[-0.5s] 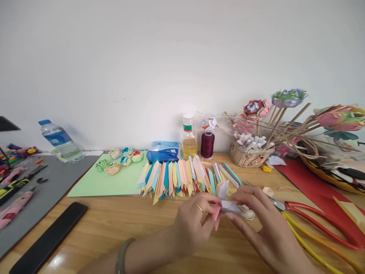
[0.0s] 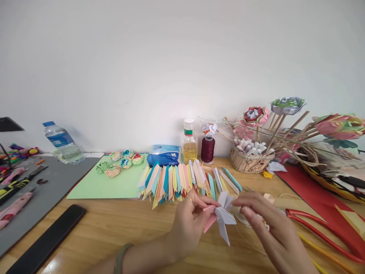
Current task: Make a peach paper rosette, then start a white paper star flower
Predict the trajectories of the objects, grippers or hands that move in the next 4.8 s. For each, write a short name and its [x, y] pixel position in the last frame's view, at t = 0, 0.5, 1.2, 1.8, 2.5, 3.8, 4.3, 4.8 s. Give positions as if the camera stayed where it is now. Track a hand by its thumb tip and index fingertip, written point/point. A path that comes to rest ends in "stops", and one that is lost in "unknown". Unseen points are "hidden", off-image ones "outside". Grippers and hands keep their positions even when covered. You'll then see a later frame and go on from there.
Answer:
white and pink folded paper star flower: [222, 214] [227, 227] [224, 223] [224, 219] [222, 218] [225, 231] [225, 230] [223, 234]
left hand: [211, 205]/[204, 210] [223, 216]/[220, 208] [221, 222]/[221, 215] [218, 218]/[221, 212] [221, 215]/[221, 213] [228, 226]/[220, 221] [231, 229]/[220, 218] [229, 232]/[219, 220]
right hand: [237, 209]/[230, 207] [226, 215]/[224, 196] [228, 218]/[228, 213] [228, 220]/[228, 218] [229, 219]/[226, 212] [224, 215]/[229, 223] [222, 219]/[231, 216] [222, 222]/[229, 224]

